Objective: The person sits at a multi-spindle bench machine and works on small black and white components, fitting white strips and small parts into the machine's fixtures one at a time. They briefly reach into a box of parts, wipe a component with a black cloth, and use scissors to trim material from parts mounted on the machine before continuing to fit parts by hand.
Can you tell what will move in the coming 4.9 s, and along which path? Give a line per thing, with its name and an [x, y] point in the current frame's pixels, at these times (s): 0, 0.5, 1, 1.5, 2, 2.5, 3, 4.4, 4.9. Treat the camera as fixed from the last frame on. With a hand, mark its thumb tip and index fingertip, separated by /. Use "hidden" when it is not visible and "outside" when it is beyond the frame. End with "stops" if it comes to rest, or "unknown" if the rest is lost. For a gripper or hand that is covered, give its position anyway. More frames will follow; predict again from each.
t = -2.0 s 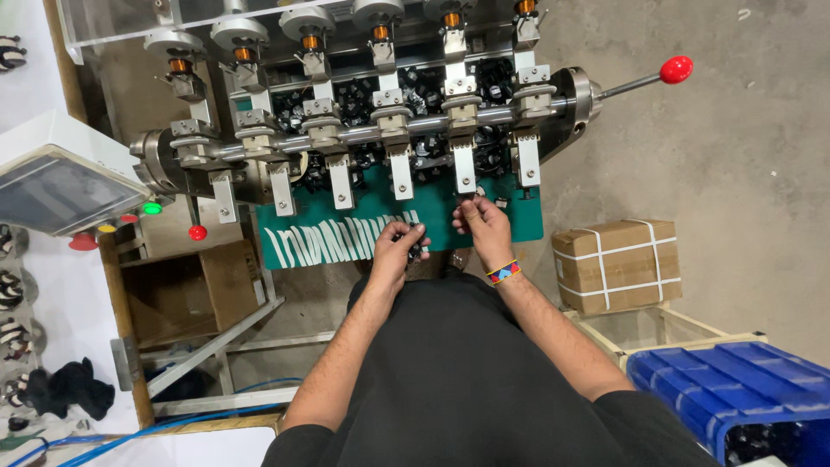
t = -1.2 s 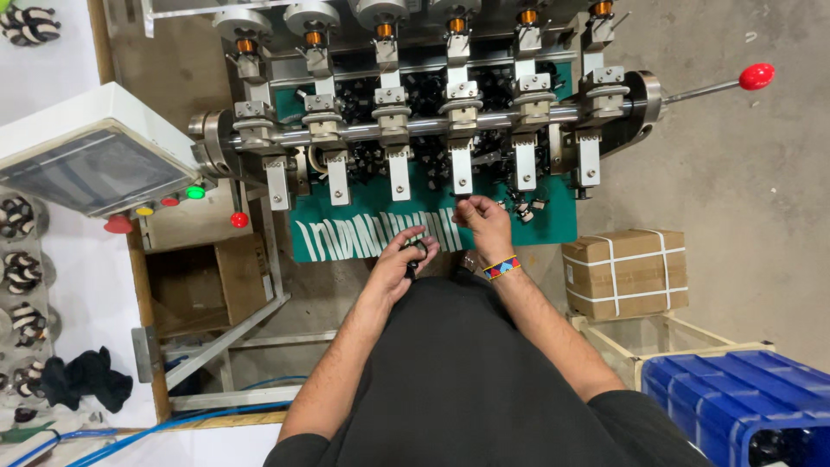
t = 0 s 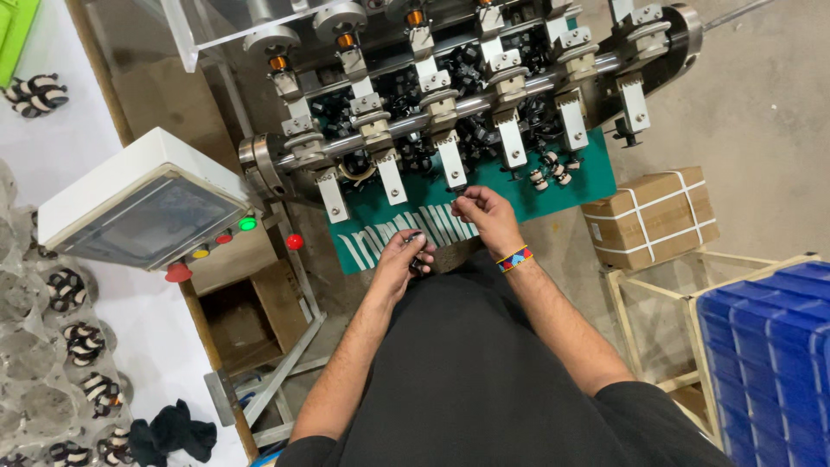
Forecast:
short lever with red ball knob: [294, 241] [294, 241] [294, 241] [294, 241] [294, 241] [294, 241] [294, 241] [278, 222] [272, 227]
black plastic bobbin: hidden [413, 243] [416, 245] [401, 210] stops
black plastic bobbin: hidden hidden hidden [391, 242] [393, 244] [356, 224] [352, 224] [248, 84] [248, 84]
left hand: [419, 235]/[422, 233] [409, 231]/[413, 222] [415, 233]/[417, 226] [393, 240]/[398, 232] [379, 231]/[390, 245] [334, 253]/[356, 264] [341, 252]/[359, 260] [262, 206]/[289, 210] [258, 208]/[288, 218]
right hand: [462, 200]/[461, 195] [462, 197]/[456, 195] [463, 194]/[455, 194] [411, 212]/[407, 207] [392, 250]/[384, 238] [357, 232]/[357, 226] [356, 226]/[354, 226] unknown

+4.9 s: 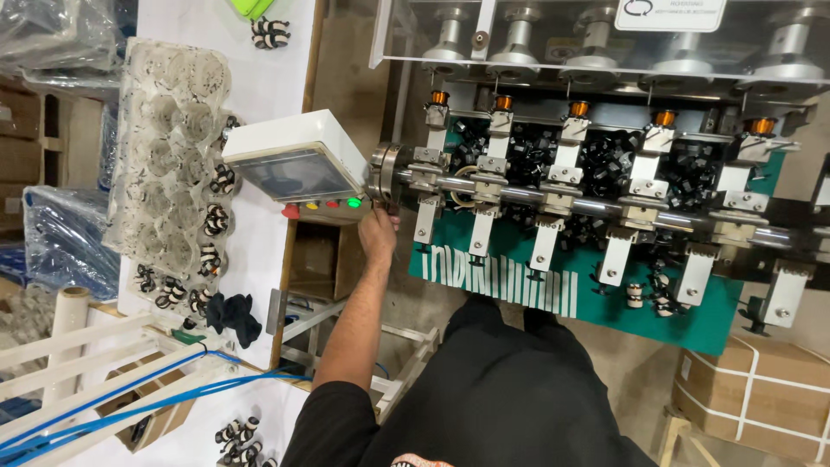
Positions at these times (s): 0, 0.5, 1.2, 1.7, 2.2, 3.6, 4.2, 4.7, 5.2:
rotating fixture bar with red-knobbed handle: hidden [591, 206] [581, 176] stops
bunch of taped black coils: [651, 296] [651, 296] [651, 296] [656, 291] [666, 296] [657, 283] [501, 296] [324, 424] hidden
left hand: [377, 193]/[396, 210] [345, 185]/[381, 178] [406, 244]/[424, 250] [463, 290]/[459, 303] [471, 315]/[464, 328] [473, 298]/[460, 302] [403, 356]/[404, 353] [290, 418]/[295, 410] [250, 329]/[234, 320]

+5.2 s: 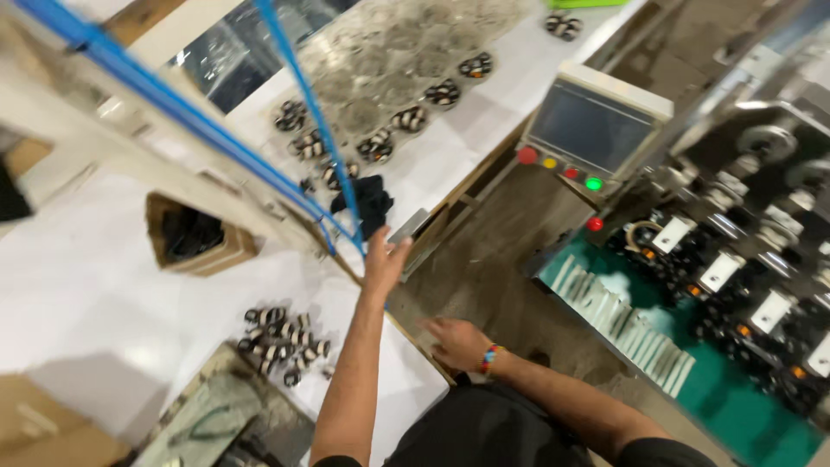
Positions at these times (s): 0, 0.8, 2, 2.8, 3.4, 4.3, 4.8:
black cloth: [364, 204] [536, 273] [734, 332] [738, 323] [664, 277] [631, 284] [547, 280]
left hand: [414, 233]/[389, 215] [555, 305]/[559, 295] [785, 424]/[777, 356] [774, 367]/[777, 305] [686, 236]/[675, 250] [672, 286]/[676, 263] [583, 246]/[579, 254]
right hand: [429, 352]/[420, 323] [535, 336]/[528, 322] [686, 346]/[688, 325] [782, 330]/[754, 297] [633, 295]/[637, 269] [660, 270]/[625, 265] [564, 256]/[545, 275]

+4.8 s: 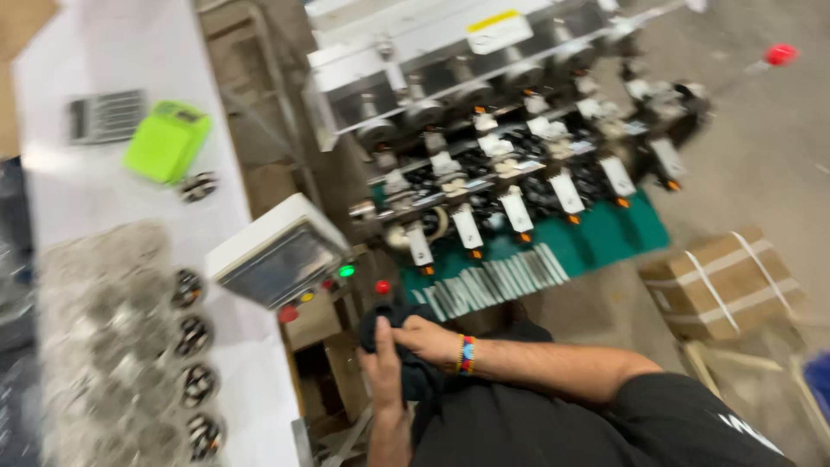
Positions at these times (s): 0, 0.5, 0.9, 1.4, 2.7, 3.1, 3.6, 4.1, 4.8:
black cloth: [402, 348] [407, 295] [412, 306] [334, 343] [282, 415] stops
thin roll of masking tape: [432, 223] [432, 223] [432, 223] [432, 223] hidden hidden [425, 229] [480, 279] [628, 280]
left hand: [379, 321]/[389, 316] [405, 309]/[403, 282] [393, 298]/[396, 289] [316, 320]/[315, 327] [462, 387]/[447, 380] [487, 393]/[476, 389] [454, 396]/[448, 392] [478, 302]/[459, 288] [605, 261]/[592, 253]
right hand: [385, 330]/[395, 353] [410, 269]/[399, 277] [410, 276]/[409, 299] [446, 324]/[430, 297] [575, 181]/[571, 167] [512, 235]/[504, 219] [432, 242]/[418, 230] [483, 303]/[482, 293] [608, 277]/[603, 289]

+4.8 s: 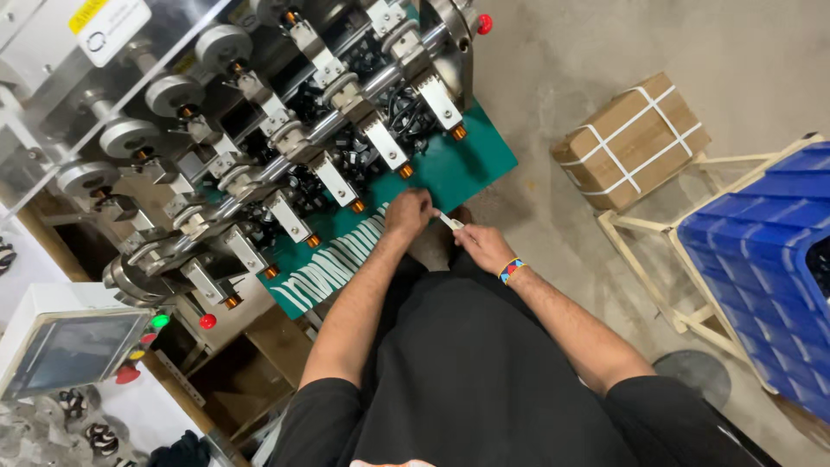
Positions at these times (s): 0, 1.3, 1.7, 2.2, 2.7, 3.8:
thin roll of masking tape: [459, 232] [466, 239] [465, 237] [465, 237] [462, 230] [440, 247]
white tape strip: [442, 217] [442, 190] stops
white tape strip: hidden [450, 229] [438, 196] stops
white tape strip: hidden hidden hidden [443, 222] [429, 202] [429, 202]
left hand: [446, 207]/[430, 202] [455, 219]/[439, 213] [434, 178]/[422, 168] [439, 202]/[426, 199] [433, 207]/[411, 187] [431, 228]/[412, 219]
right hand: [449, 227]/[452, 236] [449, 230]/[450, 239] [445, 206]/[449, 223] [446, 223]/[443, 234] [439, 211]/[450, 227] [423, 246]/[427, 242]

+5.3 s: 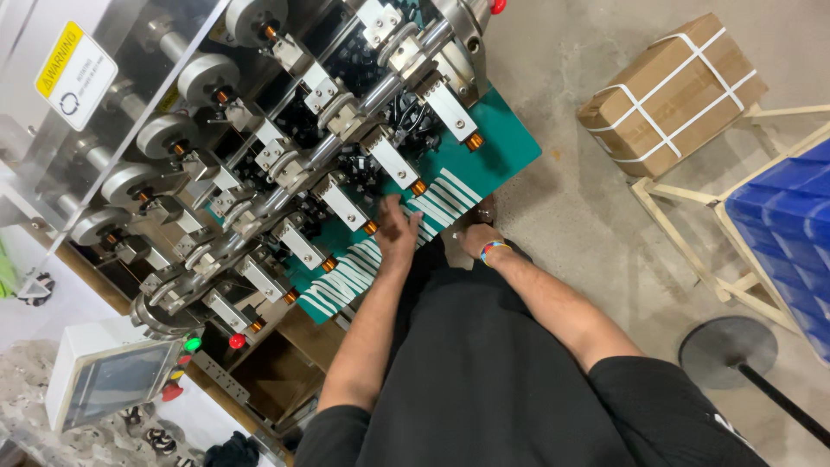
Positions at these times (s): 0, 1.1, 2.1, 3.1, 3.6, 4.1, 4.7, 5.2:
thin roll of masking tape: [472, 239] [502, 230] [279, 215] [279, 215] hidden hidden hidden hidden
black-handled scissors: hidden hidden hidden [526, 176] outside outside outside [371, 58]
left hand: [425, 208]/[403, 193] [406, 271]/[398, 270] [408, 348]/[411, 346] [372, 291]/[385, 287] outside/[351, 12] outside outside [303, 60]/[300, 75]
right hand: [444, 227]/[460, 237] [481, 240]/[486, 233] [419, 124]/[404, 103] [522, 208]/[507, 154] outside outside outside [390, 71]/[362, 23]

